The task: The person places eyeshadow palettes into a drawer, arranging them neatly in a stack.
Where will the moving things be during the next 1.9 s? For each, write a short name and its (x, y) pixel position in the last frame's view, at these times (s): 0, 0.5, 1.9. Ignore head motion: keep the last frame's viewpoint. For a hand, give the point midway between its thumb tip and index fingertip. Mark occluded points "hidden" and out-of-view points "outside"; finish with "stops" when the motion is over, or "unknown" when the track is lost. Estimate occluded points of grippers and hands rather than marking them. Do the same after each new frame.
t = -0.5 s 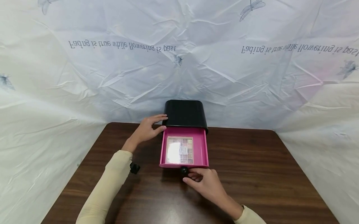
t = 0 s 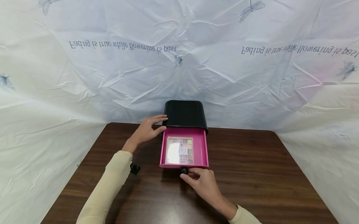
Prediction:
pink drawer with black knob: (185, 151) (186, 150) (185, 135)
right hand: (183, 177) (185, 174) (184, 144)

